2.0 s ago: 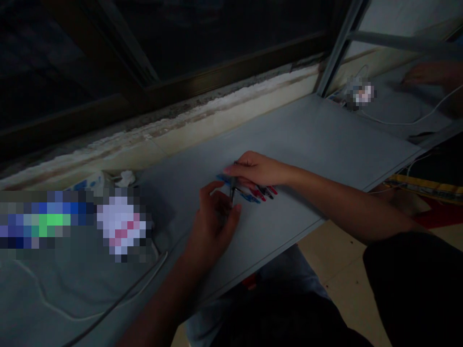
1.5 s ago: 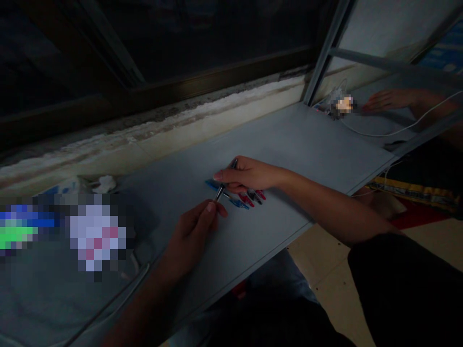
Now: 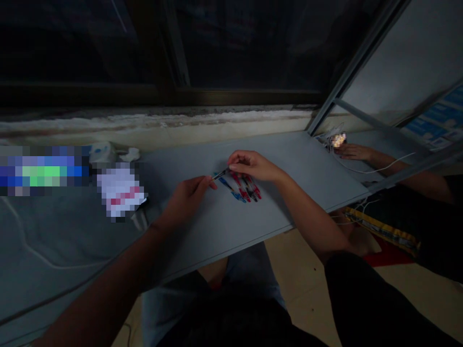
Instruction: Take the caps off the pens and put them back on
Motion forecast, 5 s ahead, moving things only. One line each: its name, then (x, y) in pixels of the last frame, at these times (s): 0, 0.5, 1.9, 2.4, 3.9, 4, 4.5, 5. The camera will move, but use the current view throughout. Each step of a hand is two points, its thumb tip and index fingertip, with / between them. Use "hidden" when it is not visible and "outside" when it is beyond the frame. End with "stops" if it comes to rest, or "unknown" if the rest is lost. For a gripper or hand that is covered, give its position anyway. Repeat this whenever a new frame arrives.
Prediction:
black gel pen: (219, 175) (217, 174) (222, 177) (217, 176) (209, 168) (208, 168) (225, 185) (222, 192)
left hand: (211, 179)/(213, 191) (209, 180)/(214, 187) (219, 187)/(219, 195) (214, 185)/(214, 188) (214, 176)/(206, 158) (210, 178)/(202, 157) (229, 207)/(234, 198) (232, 214)/(234, 210)
right hand: (228, 170)/(232, 170) (226, 167)/(230, 170) (230, 168)/(231, 162) (229, 174)/(230, 167) (206, 149)/(223, 153) (206, 149)/(221, 156) (208, 157)/(225, 165) (200, 170)/(221, 178)

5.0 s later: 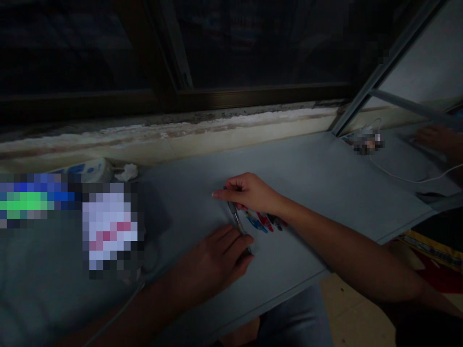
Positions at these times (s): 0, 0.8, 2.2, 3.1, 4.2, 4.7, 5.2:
black gel pen: (238, 222) (234, 221) (234, 214) (220, 220) (223, 232) stops
blue gel pen: (250, 216) (250, 216) (238, 214) (230, 216) (227, 232) stops
red gel pen: (261, 217) (261, 217) (244, 215) (237, 221) (232, 224) stops
black gel pen: (274, 222) (269, 207) (250, 218) (242, 226) (238, 225) stops
red gel pen: (277, 209) (277, 209) (253, 217) (246, 223) (243, 217) (247, 203) (247, 202)
left hand: (253, 254)/(255, 246) (241, 246)/(248, 245) (240, 240)/(248, 239) (239, 240)/(244, 239) (235, 230)/(237, 232) (236, 226)/(234, 223) (236, 226)/(223, 213)
right hand: (208, 194)/(235, 201) (254, 189)/(269, 190) (244, 207)/(246, 202) (241, 209)/(239, 207) (236, 210)/(227, 183) (242, 193)/(242, 191) (232, 193)/(251, 202)

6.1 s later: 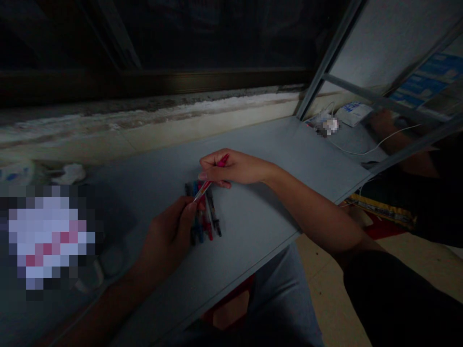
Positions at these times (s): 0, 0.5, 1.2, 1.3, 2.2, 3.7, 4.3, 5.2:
black gel pen: (213, 211) (213, 211) (205, 211) stops
red gel pen: (206, 186) (193, 181) (196, 185) (198, 184) (196, 186) (202, 172) (196, 184) (199, 184)
left hand: (195, 206)/(201, 215) (187, 199)/(195, 207) (193, 200)/(198, 212) (193, 200)/(198, 213) (190, 198)/(196, 212) (192, 200)/(198, 209) stops
right hand: (193, 180)/(221, 180) (204, 139)/(227, 180) (205, 196)/(211, 201) (205, 201)/(210, 200) (199, 170)/(209, 171) (214, 141)/(216, 125) (198, 163)/(203, 153) (208, 160)/(218, 165)

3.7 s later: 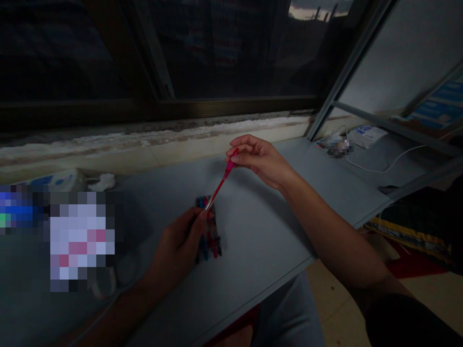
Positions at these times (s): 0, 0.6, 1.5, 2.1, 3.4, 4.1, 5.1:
red gel pen: (218, 188) (212, 198) (213, 199) (216, 204) (239, 208) (244, 208) (244, 212)
left hand: (207, 214)/(211, 224) (206, 214)/(212, 222) (206, 214)/(211, 223) (213, 225)/(218, 217) (228, 249)/(241, 243) (228, 249)/(239, 242) (231, 253)/(242, 246)
right hand: (232, 161)/(234, 147) (216, 180)/(221, 170) (225, 177)/(232, 182) (216, 177)/(239, 188) (209, 208)/(237, 213) (208, 208)/(233, 214) (209, 212)/(239, 218)

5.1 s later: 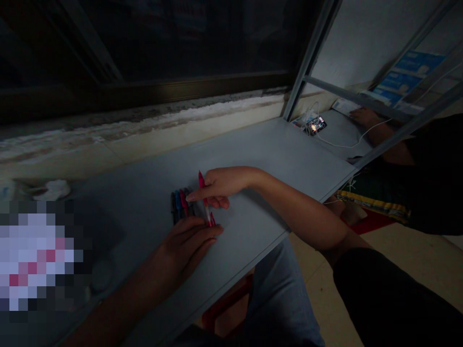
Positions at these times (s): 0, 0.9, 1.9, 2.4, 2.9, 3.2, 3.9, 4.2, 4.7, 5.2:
black gel pen: (193, 210) (193, 210) (198, 216) (199, 224) (188, 206) (187, 202) (190, 202) (185, 198) (186, 190) (182, 191)
red gel pen: (207, 202) (206, 203) (227, 200) stops
left hand: (209, 242)/(221, 234) (207, 241)/(221, 235) (213, 234)/(198, 213) (217, 237)/(198, 227) (197, 228)/(191, 231) (191, 228)/(188, 219) (183, 221)/(194, 234) (176, 216)/(187, 227) (177, 209)/(187, 221) (176, 208)/(188, 219)
right hand: (181, 206)/(215, 208) (182, 208)/(214, 209) (196, 202)/(193, 199) (189, 207)/(188, 202) (188, 197)/(190, 185) (168, 173)/(194, 183) (167, 180)/(198, 192) (174, 180)/(199, 178) (185, 173)/(199, 171) (183, 172)/(184, 162)

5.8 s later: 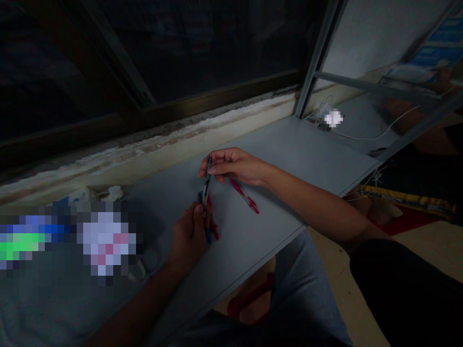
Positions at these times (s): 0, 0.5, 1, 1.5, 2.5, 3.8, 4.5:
black gel pen: (206, 187) (209, 179) (210, 179) (204, 190) (204, 194) (206, 192) (221, 204)
left hand: (201, 204)/(209, 219) (201, 204)/(212, 217) (203, 203)/(213, 215) (197, 204)/(209, 222) (194, 204)/(208, 219) (195, 199)/(205, 212) (230, 231)/(232, 215)
right hand: (206, 175)/(204, 172) (210, 160)/(205, 150) (212, 152)/(210, 146) (208, 176)/(204, 169) (200, 183)/(217, 183) (209, 176)/(215, 176) (200, 178)/(217, 180)

